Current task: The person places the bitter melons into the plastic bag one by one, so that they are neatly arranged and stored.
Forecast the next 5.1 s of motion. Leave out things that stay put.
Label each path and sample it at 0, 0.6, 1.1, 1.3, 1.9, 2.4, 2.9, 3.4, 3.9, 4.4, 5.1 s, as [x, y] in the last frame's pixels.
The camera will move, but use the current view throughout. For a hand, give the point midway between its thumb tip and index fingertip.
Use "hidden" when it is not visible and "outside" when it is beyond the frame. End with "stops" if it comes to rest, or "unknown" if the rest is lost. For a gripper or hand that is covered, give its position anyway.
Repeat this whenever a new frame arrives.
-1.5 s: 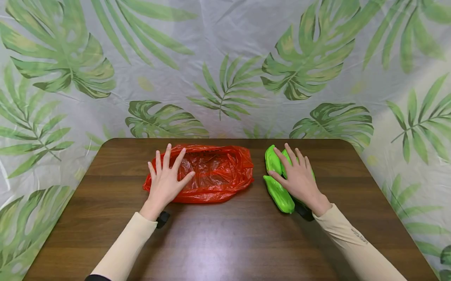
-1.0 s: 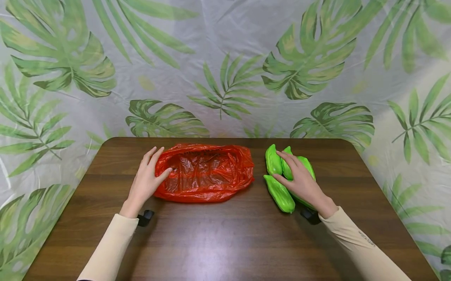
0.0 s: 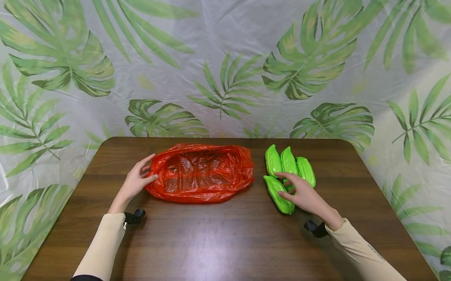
green bitter melon: [280, 195] [275, 199] [272, 197] [272, 192] [264, 180] [253, 176] [238, 173] [224, 170] [209, 170] [193, 171] [179, 173]
right hand: [278, 182] [274, 192] [270, 190] [271, 184] [266, 173] [253, 168] [239, 164] [224, 162] [209, 162] [194, 163] [180, 164]

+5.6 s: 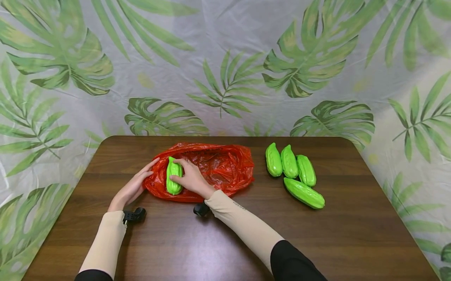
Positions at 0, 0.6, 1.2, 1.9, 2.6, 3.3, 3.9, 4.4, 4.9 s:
right hand: [176, 167] [175, 169] [189, 164] [216, 155] [245, 148] [269, 147] [277, 151] [272, 155] [267, 157]

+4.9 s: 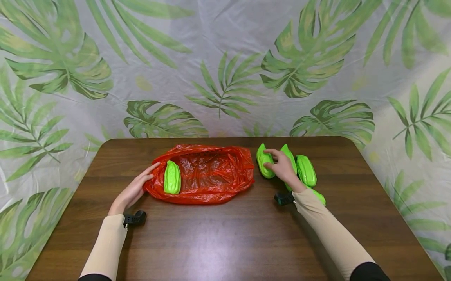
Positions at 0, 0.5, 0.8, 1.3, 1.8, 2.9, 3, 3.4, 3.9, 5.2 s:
green bitter melon: [265, 162] [264, 161] [263, 162] [266, 159] [265, 154] [233, 161] [229, 161] [217, 164] [204, 168] [189, 175]
right hand: [266, 157] [265, 157] [264, 157] [268, 154] [267, 149] [234, 157] [230, 158] [219, 161] [206, 166] [191, 174]

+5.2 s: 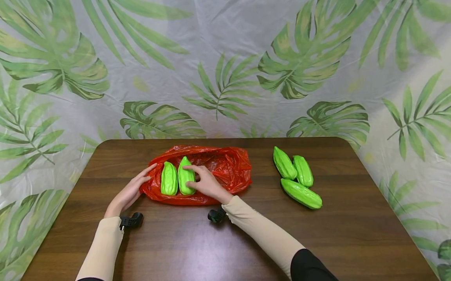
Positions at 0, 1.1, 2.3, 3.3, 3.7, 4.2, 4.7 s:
right hand: [188, 175] [185, 175] [217, 163] [265, 153] [277, 153] [288, 153] [291, 155]

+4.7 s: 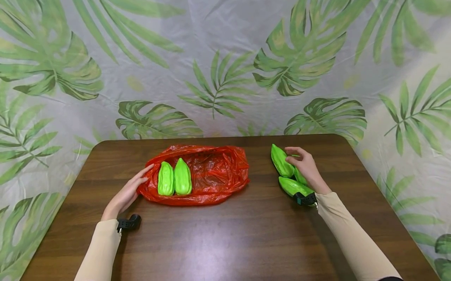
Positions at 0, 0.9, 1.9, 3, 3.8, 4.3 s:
green bitter melon: [282, 161] [272, 162] [269, 162] [270, 159] [259, 155] [247, 156]
right hand: [288, 153] [276, 157] [269, 157] [272, 154] [260, 150] [248, 151]

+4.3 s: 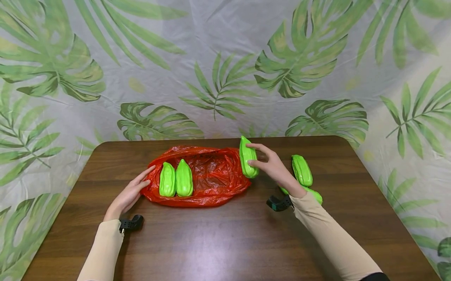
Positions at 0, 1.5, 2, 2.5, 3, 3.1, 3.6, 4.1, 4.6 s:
green bitter melon: [248, 158] [213, 169] [206, 173] [201, 179] stops
right hand: [250, 152] [214, 165] [207, 169] [201, 176] [203, 175] [205, 173] [214, 167] [232, 160] [251, 157]

